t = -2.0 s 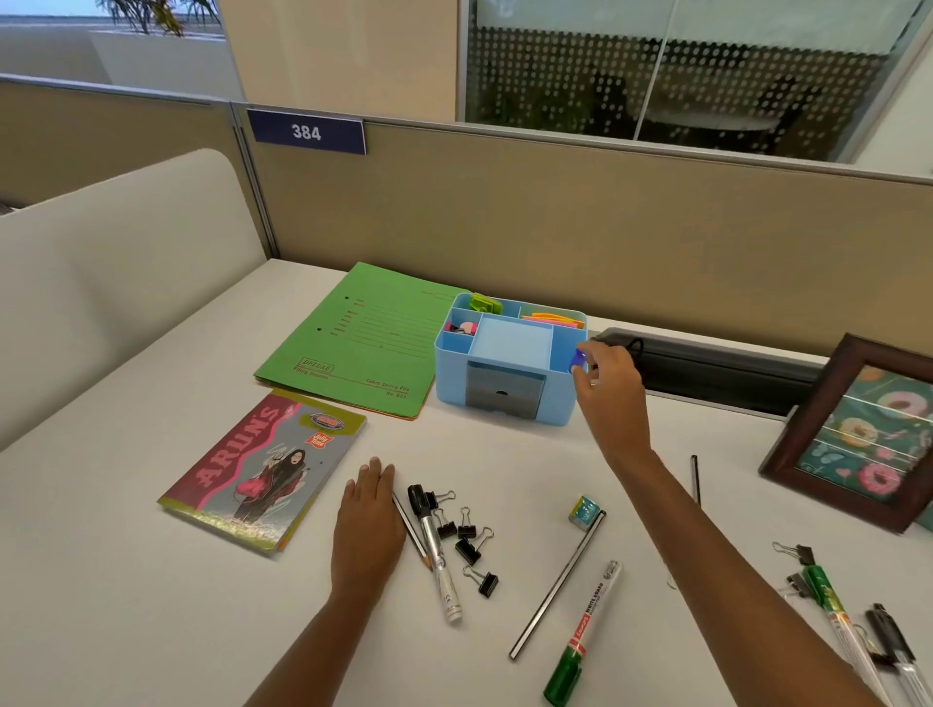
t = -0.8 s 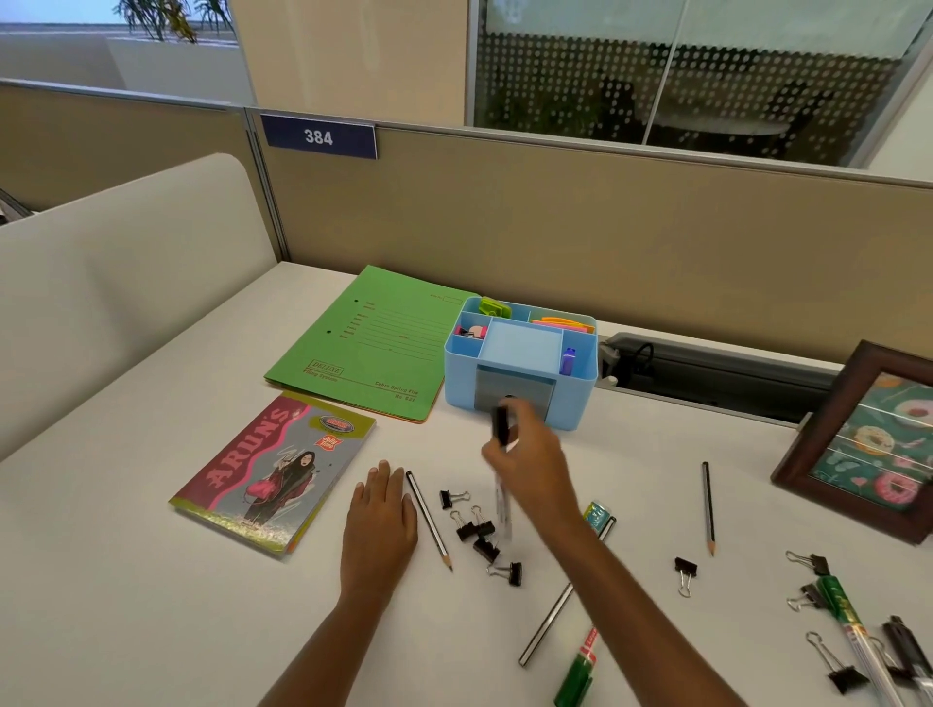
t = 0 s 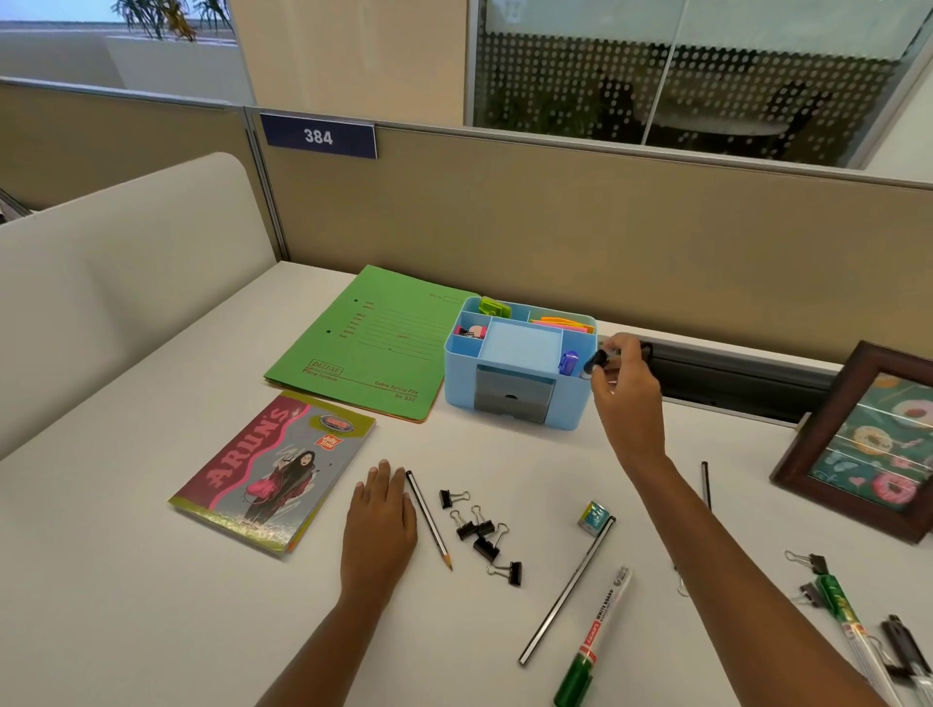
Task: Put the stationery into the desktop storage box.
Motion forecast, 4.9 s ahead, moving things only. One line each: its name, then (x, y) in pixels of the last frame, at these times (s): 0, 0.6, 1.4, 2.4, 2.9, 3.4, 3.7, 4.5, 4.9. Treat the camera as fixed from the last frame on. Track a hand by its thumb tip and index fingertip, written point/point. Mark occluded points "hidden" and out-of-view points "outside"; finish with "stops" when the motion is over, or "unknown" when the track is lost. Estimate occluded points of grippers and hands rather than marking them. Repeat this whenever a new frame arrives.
blue-capped marker: hidden outside outside (610, 335) (592, 362) stops
green-capped white marker: (595, 636) (595, 636) (595, 636) (595, 636) (595, 636) (595, 636) (595, 636) (627, 552) (634, 332)
left hand: (402, 504)/(399, 500) (394, 518)/(396, 493) (393, 540)/(395, 505) (400, 531)/(398, 496) (401, 528)/(400, 503) (401, 532)/(400, 498) (414, 531)/(414, 495) (463, 532)/(455, 498) (461, 534)/(456, 512)
right hand: (595, 363)/(608, 343) (529, 550)/(515, 536) outside (639, 333)/(640, 318) (607, 350)/(600, 325) (620, 437)/(602, 406) (618, 580)/(587, 561) (617, 557)/(608, 509) (651, 334)/(663, 309)

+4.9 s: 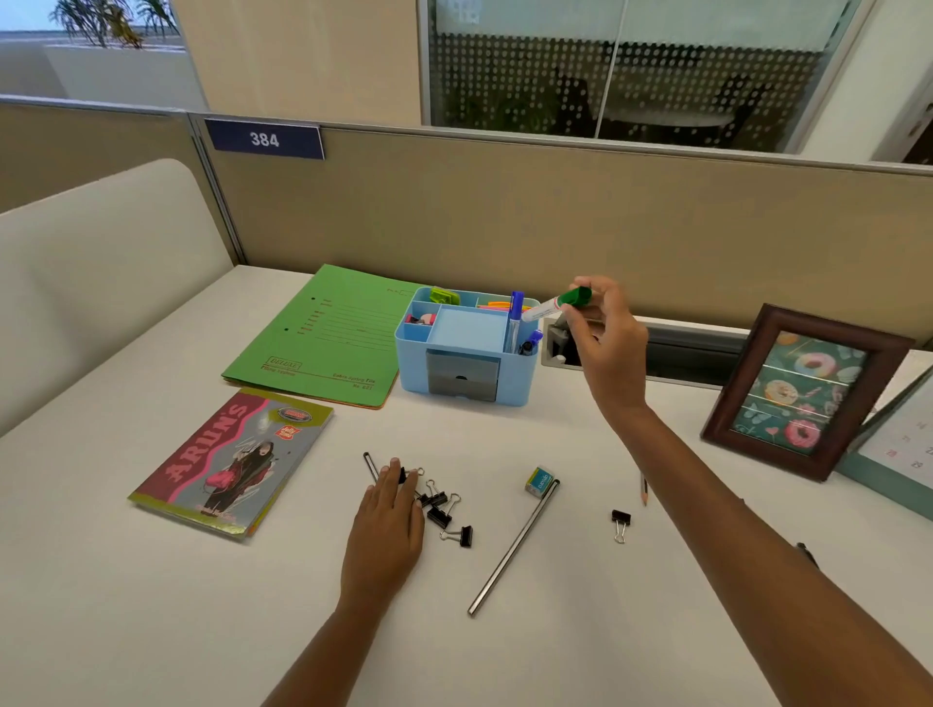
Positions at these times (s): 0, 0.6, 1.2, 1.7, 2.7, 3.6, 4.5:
green-capped white marker: (555, 305) (521, 317) stops
green-capped marker: (765, 585) (765, 585) (765, 585) (788, 550) (591, 421) (532, 308) (516, 322)
left hand: (415, 505)/(413, 489) (413, 504)/(413, 487) (418, 506)/(418, 489) (492, 495)/(488, 491) (548, 383)/(554, 378) (526, 300)/(529, 273) (588, 466)/(577, 446)
right hand: (569, 305)/(579, 282) (555, 330)/(555, 308) (712, 499)/(699, 481) (758, 571)/(749, 540) (607, 520)/(605, 491) (603, 553)/(582, 535) (609, 566)/(592, 555)

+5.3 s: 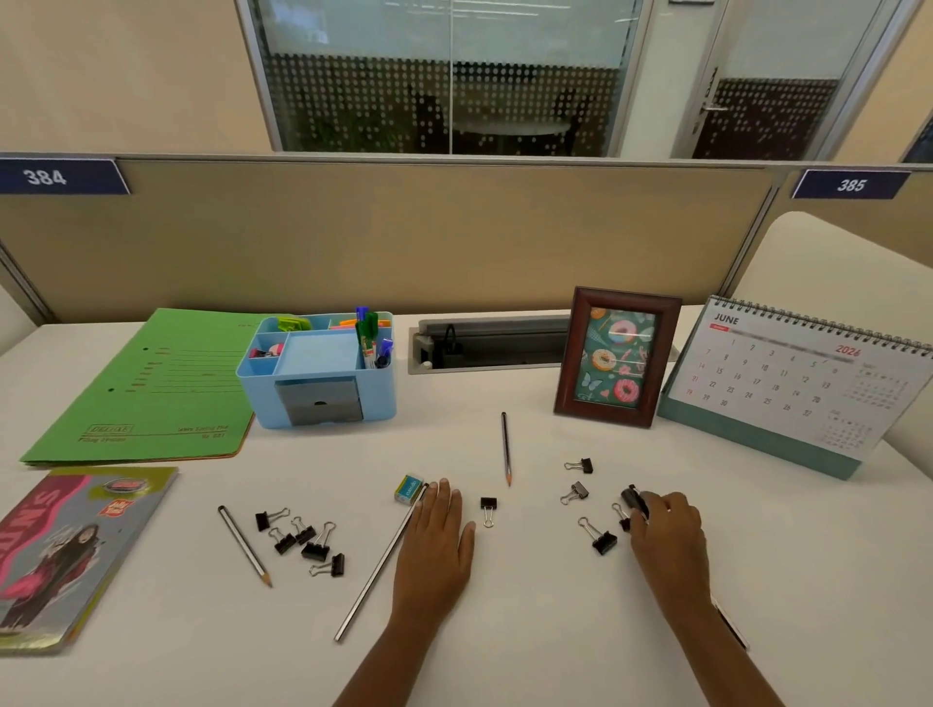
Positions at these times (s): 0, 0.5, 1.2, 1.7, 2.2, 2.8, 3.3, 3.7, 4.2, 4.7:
black-capped marker: (639, 506) (617, 494) (463, 443) (343, 327) (361, 346) stops
short dark pencil: (506, 448) (506, 448) (506, 448) (506, 448) (506, 448) (506, 448) (499, 441) (476, 426) (314, 362) (252, 352)
left hand: (467, 508)/(460, 510) (462, 514)/(465, 524) (441, 425)/(447, 420) (338, 318)/(331, 307) (355, 337)/(344, 305) (366, 374)/(353, 332) (291, 463)/(285, 448) (241, 498)/(242, 515) (214, 520)/(221, 490) (197, 535)/(216, 502)
right hand: (643, 531)/(649, 516) (615, 518)/(621, 497) (482, 462)/(479, 437) (501, 517)/(515, 494) (500, 516)/(507, 500) (498, 516)/(501, 507) (500, 480)/(506, 468) (500, 449)/(499, 441) (323, 375)/(323, 362) (276, 336)/(276, 335)

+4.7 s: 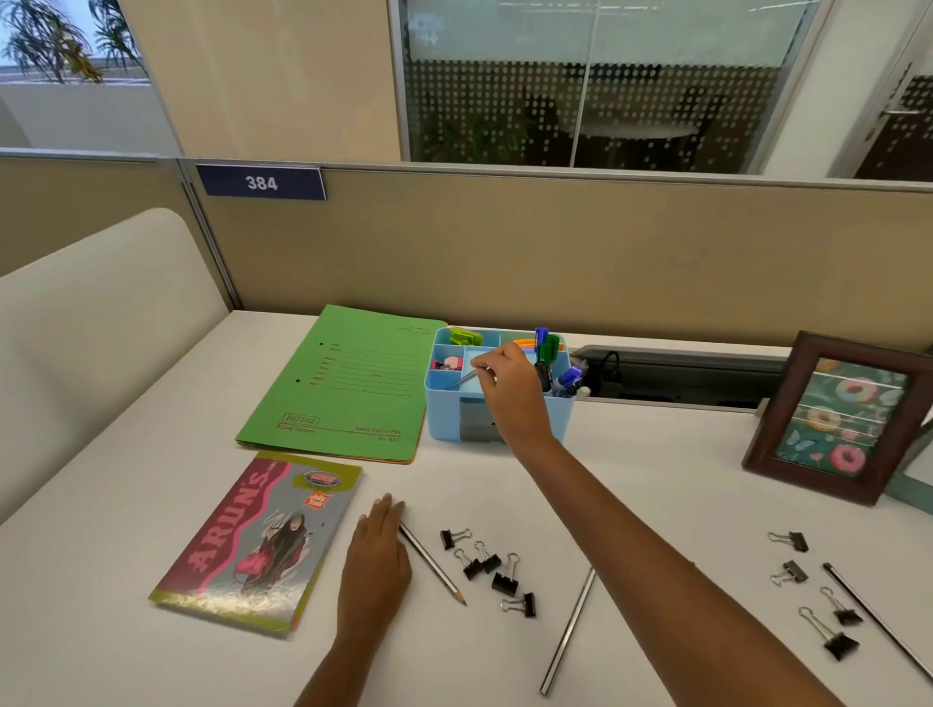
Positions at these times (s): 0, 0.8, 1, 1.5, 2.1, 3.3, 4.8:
short silver-striped pencil: (432, 563) (454, 582) (464, 554) (419, 350) (423, 383) hidden hidden
long silver pencil: (573, 618) (573, 618) (573, 618) (573, 618) (573, 618) (545, 418) hidden
left hand: (389, 542)/(397, 508) (459, 595)/(450, 581) (460, 555)/(454, 549) (414, 350)/(415, 350) (410, 387)/(418, 378) (409, 527)/(409, 520) (436, 563)/(444, 549)
right hand: (485, 358)/(478, 355) (515, 524)/(523, 488) (516, 535)/(522, 483) (518, 514)/(523, 547) (512, 522)/(526, 483) (538, 418)/(541, 408) (712, 533)/(694, 526)

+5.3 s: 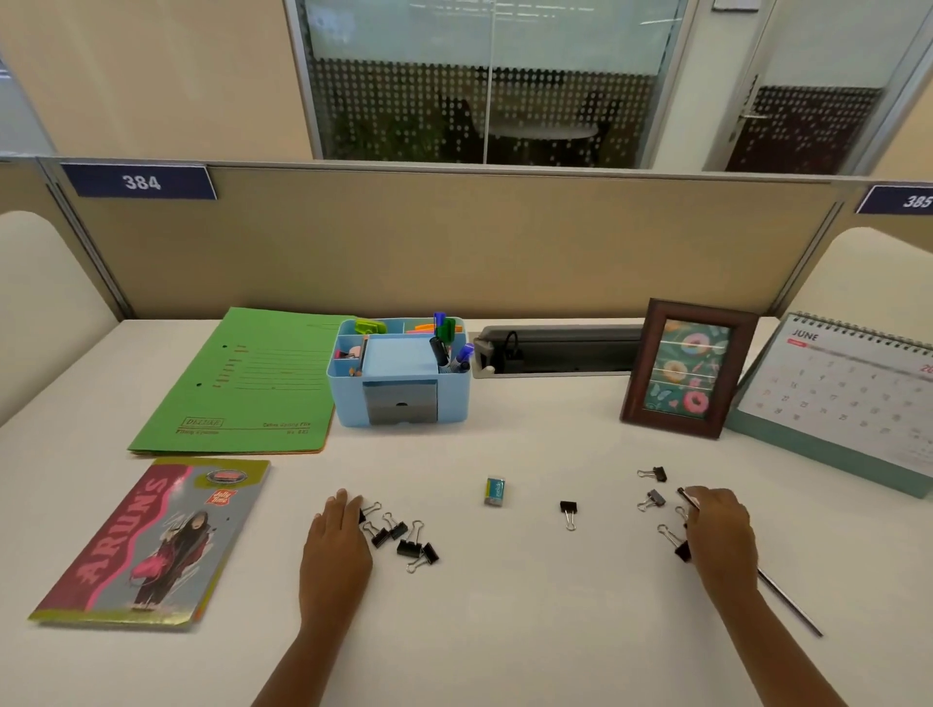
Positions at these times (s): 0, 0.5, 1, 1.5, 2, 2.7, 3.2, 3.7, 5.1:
long dark-striped pencil: (758, 570) (760, 566) (614, 437) (530, 503) (450, 398) (381, 349) (366, 347) (363, 357) (363, 357)
small blue-green eraser: (496, 491) (496, 491) (496, 491) (496, 491) (496, 491) (496, 491) (496, 491) (496, 491) (355, 357)
left hand: (349, 544)/(353, 528) (352, 552)/(356, 537) (351, 548)/(355, 535) (348, 549)/(355, 533) (344, 537)/(356, 518) (341, 514)/(354, 501) (344, 510)/(352, 498) (343, 511)/(353, 500) (330, 508)/(339, 496)
right hand: (706, 523)/(696, 505) (716, 540)/(702, 523) (616, 443)/(615, 430) (493, 473)/(494, 462) (450, 412)/(455, 409) (391, 342)/(392, 333) (387, 322)/(374, 319) (411, 351)/(389, 329) (352, 369)/(354, 357)

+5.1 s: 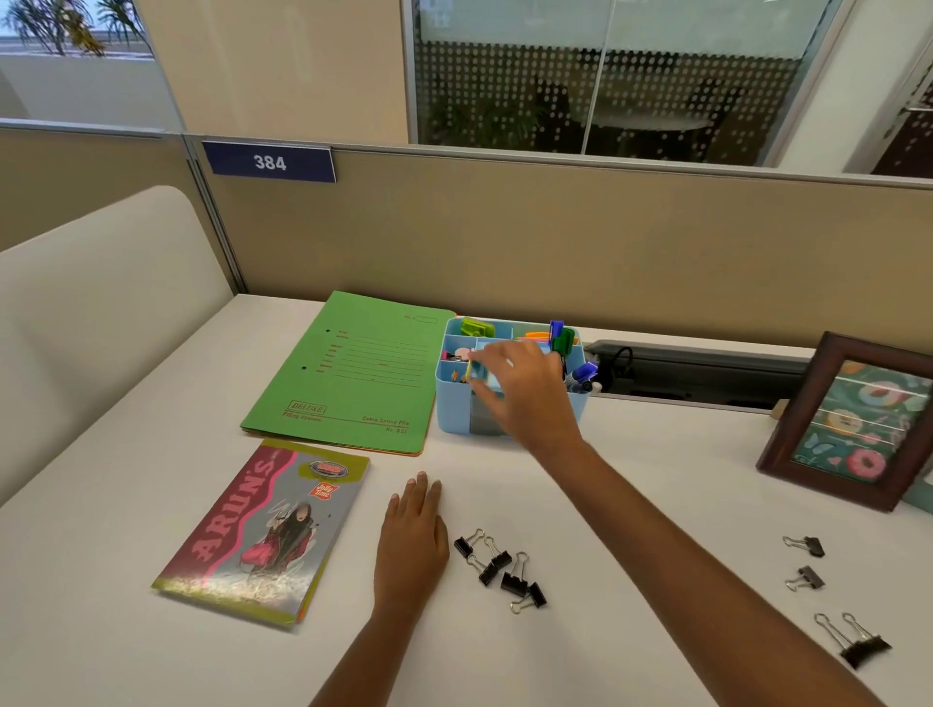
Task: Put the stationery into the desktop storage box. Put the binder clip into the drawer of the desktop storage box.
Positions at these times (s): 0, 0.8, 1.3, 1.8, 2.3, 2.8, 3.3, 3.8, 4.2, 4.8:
translucent grey storage box drawer: (488, 417) (488, 417) (488, 417) (488, 417) (488, 417) (510, 417) (512, 428) stops
black binder clip: (700, 576) (700, 576) (700, 576) (700, 576) (700, 576) (700, 576) (700, 576) (700, 576) (685, 563) (576, 448)
left hand: (431, 521)/(436, 506) (436, 523)/(442, 509) (434, 522)/(435, 507) (434, 527)/(433, 516) (486, 425)/(487, 418) (482, 407)/(497, 409) (482, 436)/(510, 433) (478, 442)/(501, 435) (467, 456)/(478, 445) (441, 536)/(451, 526)
right hand: (475, 381)/(476, 366) (481, 356)/(471, 351) (549, 517)/(533, 488) (598, 578)/(575, 564) (602, 580)/(576, 566) (592, 598)/(576, 568) (593, 597)/(576, 568) (629, 577)/(616, 555) (684, 623)/(678, 588) (573, 446)/(566, 436)

